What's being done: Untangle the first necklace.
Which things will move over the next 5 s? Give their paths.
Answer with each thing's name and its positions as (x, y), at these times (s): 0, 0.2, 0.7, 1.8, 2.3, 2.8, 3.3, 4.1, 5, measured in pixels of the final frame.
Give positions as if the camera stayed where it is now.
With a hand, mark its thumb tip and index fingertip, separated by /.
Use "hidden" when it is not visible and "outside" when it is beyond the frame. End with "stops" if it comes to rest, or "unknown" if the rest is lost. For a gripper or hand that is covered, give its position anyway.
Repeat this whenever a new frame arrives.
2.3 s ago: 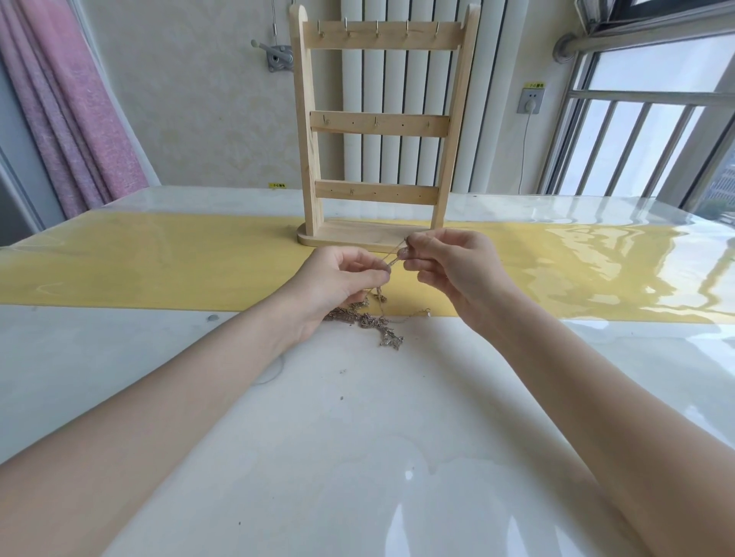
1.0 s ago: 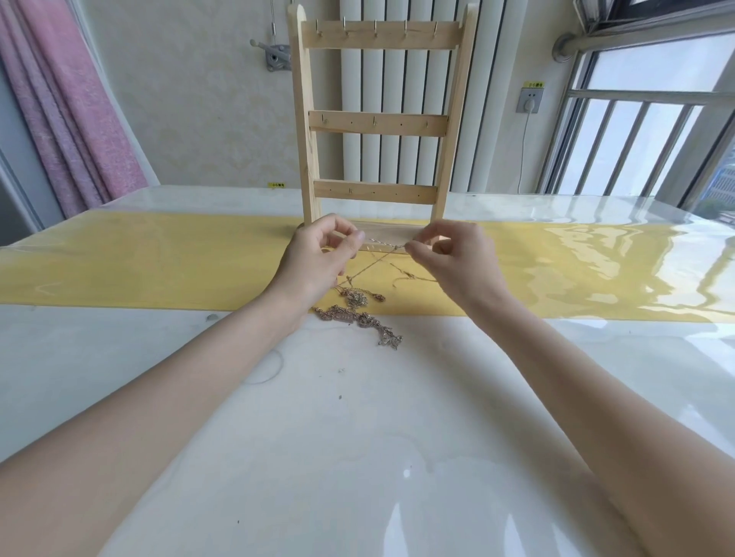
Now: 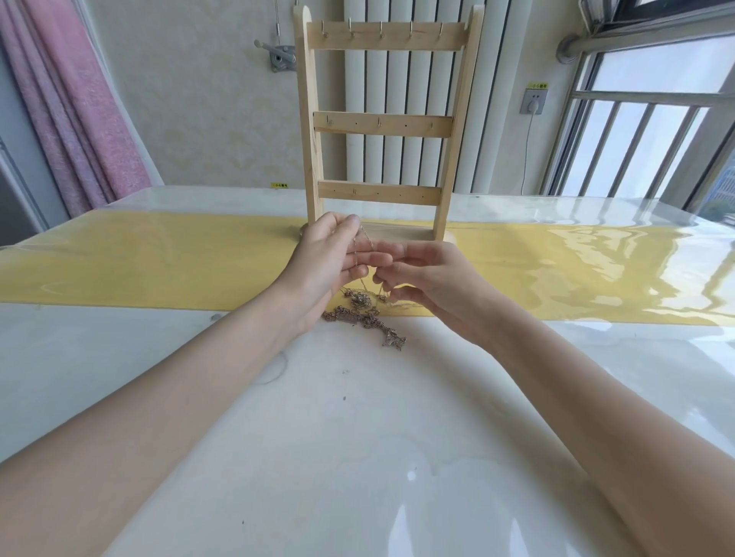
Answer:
thin chain necklace with small pendant: (370, 273) (372, 266) (376, 259) (362, 268) (390, 274) (379, 270) (398, 272) (384, 265) (375, 268)
left hand: (356, 215)/(356, 229) (354, 217)/(354, 230) (346, 224)/(349, 236) (320, 197)/(328, 216) (337, 216)/(343, 234) (340, 228)/(344, 242) (381, 263)/(386, 266) (345, 231)/(353, 237) (358, 248)/(370, 214)
right hand: (378, 269)/(365, 264) (378, 262)/(372, 268) (387, 264)/(384, 273) (398, 295)/(383, 295) (399, 261)/(397, 255) (404, 261)/(398, 260) (415, 225)/(421, 254) (453, 226)/(454, 254) (368, 278)/(367, 278)

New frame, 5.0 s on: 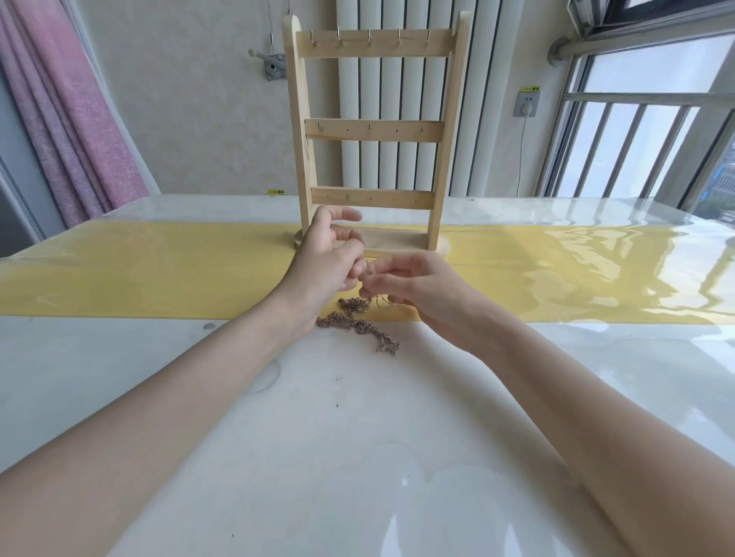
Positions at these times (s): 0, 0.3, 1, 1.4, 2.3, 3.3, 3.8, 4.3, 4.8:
thin chain necklace with small pendant: (367, 273) (367, 260) (384, 268) (384, 271) (382, 289) (385, 301) (387, 294) (382, 298) (381, 287)
left hand: (350, 254)/(362, 220) (354, 245)/(367, 238) (378, 258)/(382, 254) (373, 259)/(378, 262) (374, 268)/(376, 270) (372, 285)/(374, 254) (378, 265)/(362, 238) (374, 274)/(361, 248) (380, 261)/(357, 242)
right hand: (361, 284)/(360, 283) (372, 266)/(372, 272) (379, 260)/(384, 269) (379, 261)/(383, 271) (381, 267)/(380, 275) (380, 284)/(379, 291) (376, 258)/(378, 276) (372, 268)/(378, 280) (377, 262)/(381, 277)

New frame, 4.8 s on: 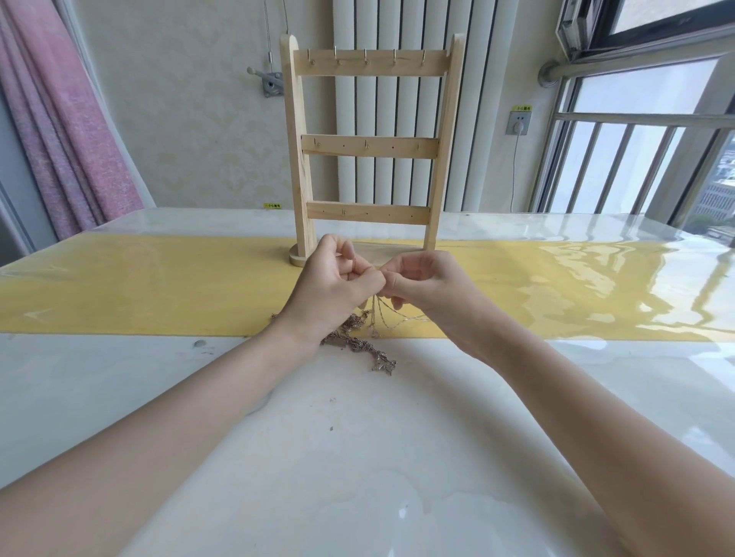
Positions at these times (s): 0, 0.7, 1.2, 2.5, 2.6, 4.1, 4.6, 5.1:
thin chain necklace with small pendant: (377, 303) (366, 290) (367, 301) (368, 301) (369, 301) (372, 306) (371, 308) (365, 309)
left hand: (376, 278)/(352, 258) (366, 263)/(348, 258) (378, 263)/(349, 253) (361, 280)/(354, 275) (361, 282)/(354, 277) (369, 282)/(373, 276) (366, 294)/(375, 295) (363, 289)/(365, 298)
right hand: (373, 278)/(377, 294) (372, 271)/(377, 270) (364, 278)/(374, 250) (370, 277)/(366, 235) (369, 277)/(365, 236) (372, 285)/(377, 258) (378, 294)/(369, 271) (368, 288)/(364, 257)

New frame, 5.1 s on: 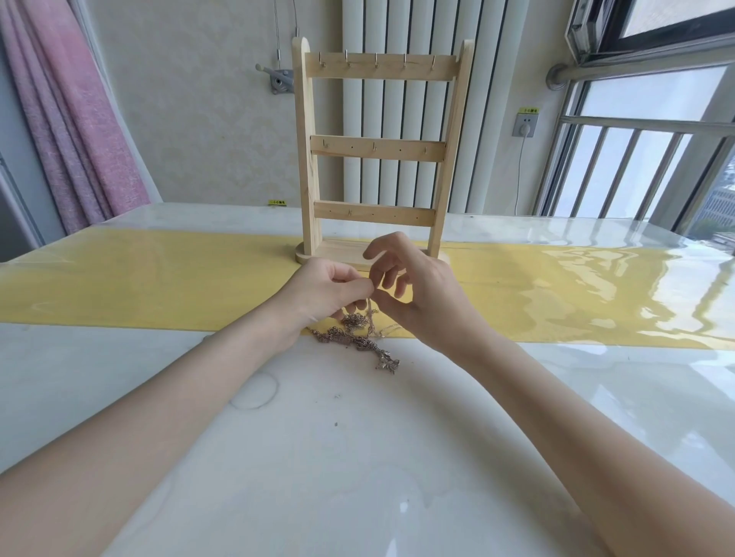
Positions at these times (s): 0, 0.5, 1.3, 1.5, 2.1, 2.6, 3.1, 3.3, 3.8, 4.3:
left hand: (368, 289)/(370, 299) (368, 279)/(369, 278) (374, 290)/(371, 293) (364, 273)/(365, 282) (373, 273)/(372, 283) (376, 277)/(369, 289) (379, 275)/(369, 284) (375, 272)/(379, 278) (371, 282)/(376, 277) (373, 285)/(376, 296)
right hand: (373, 289)/(370, 258) (376, 280)/(367, 246) (374, 299)/(370, 257) (372, 282)/(376, 245) (376, 279)/(371, 239) (379, 290)/(370, 250) (380, 288)/(371, 249) (371, 278)/(376, 242) (376, 284)/(381, 245) (369, 291)/(377, 255)

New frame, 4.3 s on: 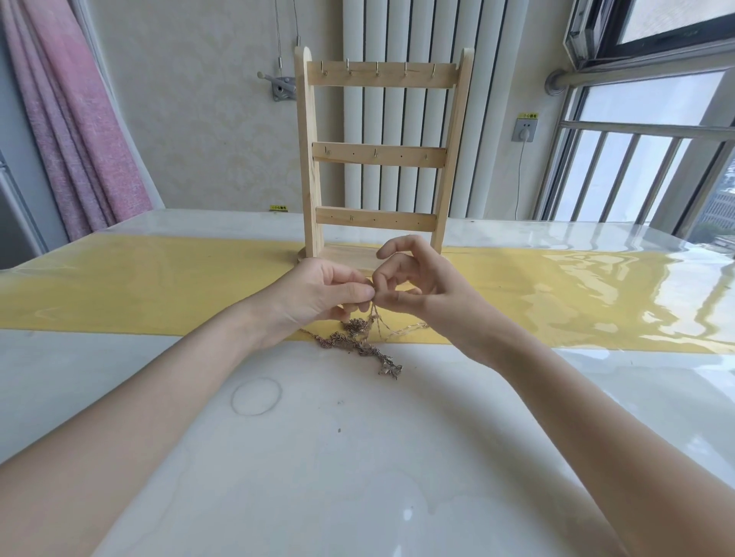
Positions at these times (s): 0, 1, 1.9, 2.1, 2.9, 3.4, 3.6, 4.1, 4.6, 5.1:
thin chain necklace with small pendant: (374, 311) (373, 302) (385, 325) (385, 326) (386, 314) (381, 303) (387, 310) (396, 265) (366, 262) (366, 310)
left hand: (375, 290)/(378, 302) (376, 267)/(379, 278) (382, 304)/(375, 297) (382, 300)/(380, 283) (372, 290)/(381, 298) (363, 270)/(365, 264) (386, 287)/(393, 279) (386, 312)/(374, 321) (308, 225)/(341, 267) (322, 235)/(339, 283)
right hand: (371, 297)/(379, 260) (372, 277)/(390, 246) (385, 295)/(390, 264) (390, 292)/(392, 265) (396, 289)/(397, 299) (401, 261)/(402, 271) (412, 247)/(411, 255) (446, 227)/(442, 232) (423, 287)/(418, 295) (406, 318)/(403, 314)

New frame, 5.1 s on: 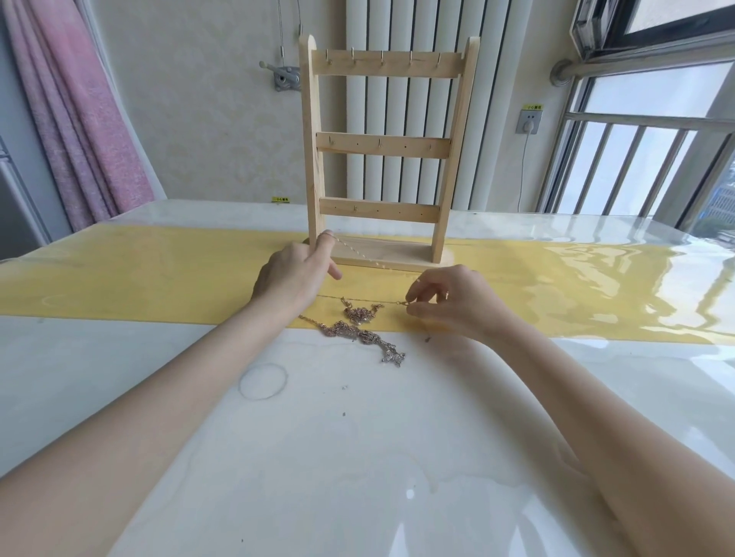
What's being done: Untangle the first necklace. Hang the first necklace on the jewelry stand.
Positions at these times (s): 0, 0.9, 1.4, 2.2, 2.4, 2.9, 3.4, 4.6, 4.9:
thin chain necklace with small pendant: (370, 300) (389, 277) (398, 277) (345, 235) (334, 190) (313, 114) (337, 142) (330, 155) (330, 168)
left hand: (327, 225)/(343, 272) (370, 258)/(375, 270) (399, 269)/(398, 272) (361, 184)/(358, 193) (347, 143)/(343, 155) (307, 61)/(301, 61) (314, 59)/(315, 65) (312, 165)/(321, 172) (320, 204)/(324, 210)
right hand: (409, 307)/(406, 304) (402, 281)/(419, 291) (402, 265)/(405, 288) (374, 198)/(361, 206) (362, 146)/(347, 153) (321, 37)/(317, 47) (347, 29)/(344, 40) (346, 180)/(341, 196) (341, 216)/(336, 228)

